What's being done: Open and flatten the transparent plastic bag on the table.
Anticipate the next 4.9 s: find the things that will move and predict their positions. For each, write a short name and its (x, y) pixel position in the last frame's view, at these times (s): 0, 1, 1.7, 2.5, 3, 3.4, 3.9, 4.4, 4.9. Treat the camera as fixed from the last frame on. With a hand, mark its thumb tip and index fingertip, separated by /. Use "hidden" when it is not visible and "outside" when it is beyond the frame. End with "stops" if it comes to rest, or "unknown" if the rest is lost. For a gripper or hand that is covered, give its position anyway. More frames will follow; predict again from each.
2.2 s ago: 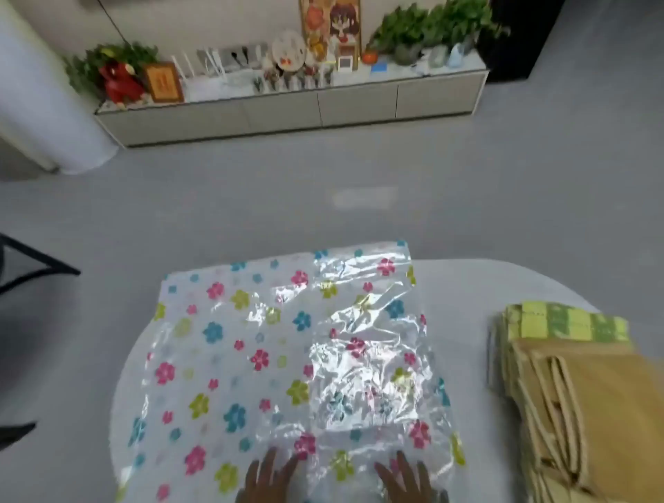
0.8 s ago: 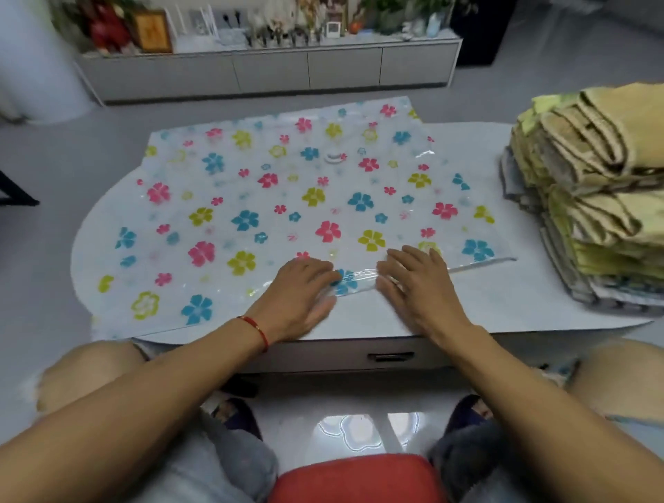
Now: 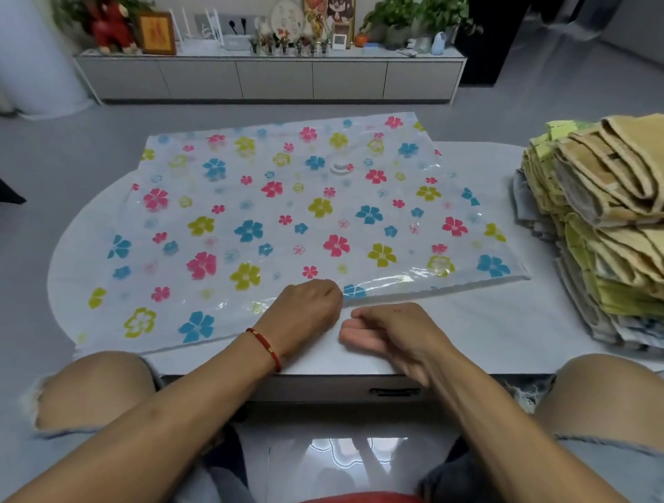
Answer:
transparent floral plastic bag: (296, 218) (290, 217) (289, 217) (283, 214) (279, 217) (271, 216) (269, 216) (273, 219) (283, 219)
left hand: (338, 298)/(336, 294) (336, 284)/(339, 283) (332, 288)/(340, 284) (341, 299)/(343, 296) (332, 295)/(336, 296) (319, 301)/(332, 290) (340, 302)/(343, 259) (336, 302)/(333, 241) (336, 305)/(326, 238)
right hand: (359, 316)/(351, 320) (344, 288)/(341, 294) (339, 289)/(339, 294) (342, 298)/(347, 297) (349, 297)/(341, 317) (351, 305)/(346, 318) (371, 323)/(356, 294) (385, 294)/(385, 262) (421, 281)/(419, 246)

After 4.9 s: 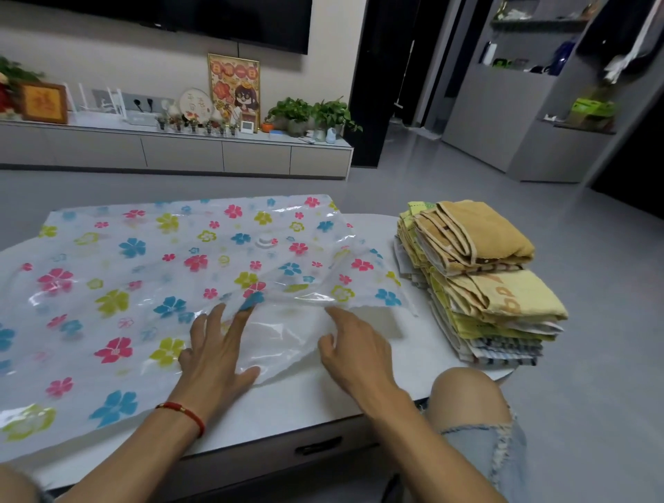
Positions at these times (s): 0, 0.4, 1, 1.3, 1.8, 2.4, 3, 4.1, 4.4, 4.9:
transparent floral plastic bag: (202, 290) (204, 292) (203, 291) (206, 288) (233, 280) (237, 276) (236, 278) (255, 284) (253, 282) (240, 289)
left hand: (258, 368)/(245, 304) (259, 368)/(237, 297) (260, 366)/(239, 303) (234, 353)/(260, 320) (209, 319)/(217, 292) (203, 346)/(216, 311) (157, 352)/(179, 311) (32, 288)/(87, 269) (56, 272)/(99, 253) (260, 318)/(277, 281)
right hand: (330, 332)/(326, 302) (379, 349)/(375, 339) (391, 332)/(405, 312) (266, 390)/(259, 354) (255, 369)/(249, 363) (219, 355)/(210, 362) (203, 372)/(188, 368) (161, 412)/(151, 388) (159, 412)/(155, 391) (256, 360)/(271, 321)

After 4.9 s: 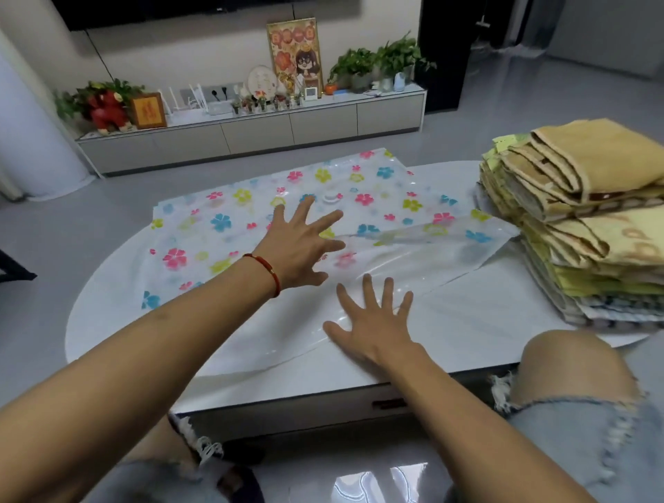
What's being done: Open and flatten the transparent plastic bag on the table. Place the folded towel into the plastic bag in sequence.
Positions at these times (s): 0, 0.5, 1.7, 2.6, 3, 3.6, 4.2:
transparent floral plastic bag: (306, 254) (281, 267) (262, 252) (303, 225) (299, 238) (319, 243) (266, 255)
tan towel with brown trim: (591, 166) (591, 166) (444, 233) (351, 192) stops
white towel with red, brown and blue stripes: hidden hidden (573, 173) (573, 173) (573, 173) (553, 175) (440, 271)
left hand: (327, 280)/(341, 244) (341, 252)/(339, 197) (331, 215)/(327, 155) (333, 200)/(356, 134) (359, 219)/(369, 155) (348, 220)/(363, 187) (321, 247)/(318, 200)
right hand: (327, 320)/(340, 283) (421, 251)/(414, 237) (473, 195)/(449, 180) (362, 198)/(365, 181) (416, 219)/(406, 223) (607, 174)/(588, 159) (454, 241)/(421, 218)

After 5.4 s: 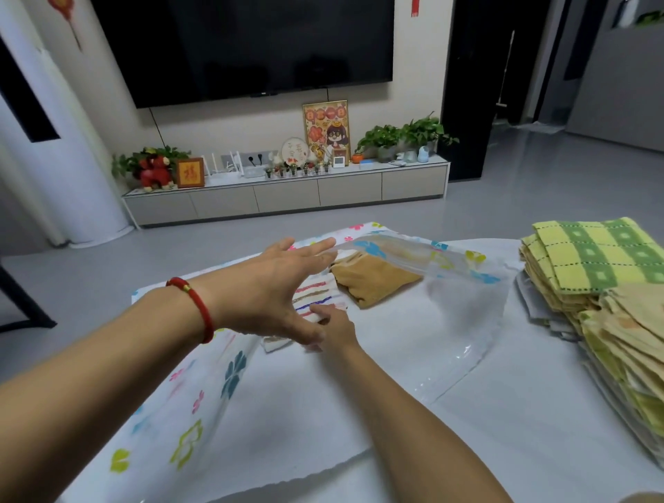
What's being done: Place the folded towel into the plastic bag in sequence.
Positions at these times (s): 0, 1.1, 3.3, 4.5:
transparent floral plastic bag: (290, 358) (286, 367) (291, 358) (324, 345)
pale yellow towel with orange lettering: (635, 332) outside (219, 344) (219, 351)
left hand: (328, 332)/(342, 243) (304, 402)/(314, 344) (247, 392)/(268, 266) (393, 345)/(400, 296)
right hand: (318, 322)/(315, 308) outside (257, 340)/(254, 335) outside

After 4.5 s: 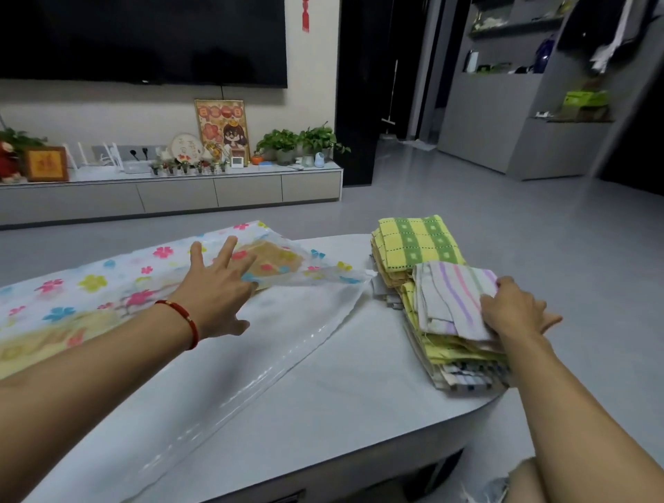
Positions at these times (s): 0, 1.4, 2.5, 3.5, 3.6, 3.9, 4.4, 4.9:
transparent floral plastic bag: (176, 332) (162, 324) (201, 322) (125, 346) (136, 346) (123, 340) (138, 343) (178, 342)
white towel with pastel stripes: (456, 299) (255, 253) (249, 262) stops
yellow-green checked towel: (417, 242) (417, 242) (410, 242) (204, 324) (173, 291) (177, 299) (206, 291) (206, 291)
yellow-green checked towel: (451, 345) (451, 345) (451, 345) (451, 345) (451, 345) (451, 345) (451, 345) (453, 313)
left hand: (246, 325)/(256, 282) (216, 254)/(229, 197) (241, 274)/(245, 223) (151, 281)/(166, 219) (149, 273)/(165, 216) (143, 271)/(167, 214) (208, 287)/(214, 244) (225, 290)/(227, 255)
right hand: (494, 300)/(500, 292) (266, 263)/(266, 244) (442, 249)/(439, 239) (217, 302)/(195, 287) (183, 276)/(169, 256) (166, 317)/(168, 301) (315, 313)/(304, 313) (486, 297)/(488, 293)

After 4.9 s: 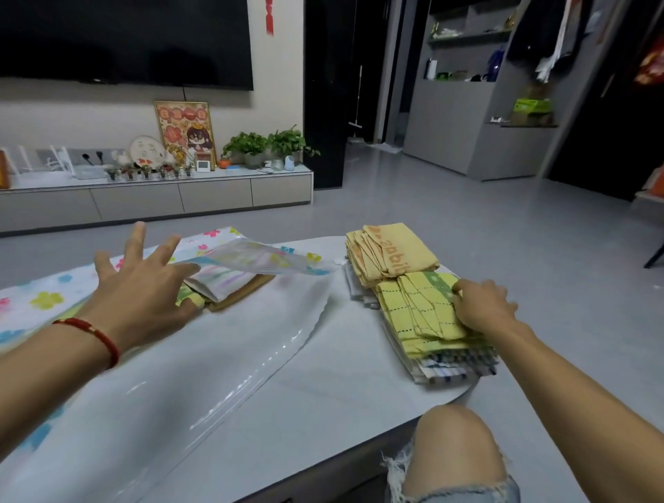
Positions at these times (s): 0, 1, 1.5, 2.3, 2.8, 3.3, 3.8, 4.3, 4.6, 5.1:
transparent floral plastic bag: (150, 358) (140, 353) (120, 366) (112, 337) (107, 346) (123, 359) (162, 344) (163, 347) stops
yellow-green checked towel: (427, 309) (422, 308) (417, 319) (14, 348) (19, 358) (65, 331) stops
white towel with green and dark stripes: (456, 360) (456, 360) (456, 360) (456, 360) (456, 360) (456, 360) (428, 315) (426, 312) (423, 304) (417, 308)
left hand: (200, 299)/(200, 262) (205, 306)/(206, 263) (124, 379)/(95, 368) outside outside (151, 351)/(153, 312) (245, 324)/(251, 284) (246, 322)/(247, 284) (247, 319)/(246, 283) (248, 316)/(248, 279)
right hand: (457, 292)/(459, 288) (444, 304)/(448, 285) (417, 304)/(400, 277) (16, 328)/(44, 297) outside (259, 363)/(246, 363) (454, 314)/(464, 298) (428, 317)/(441, 317) (433, 298)/(444, 309) (431, 289)/(433, 297)

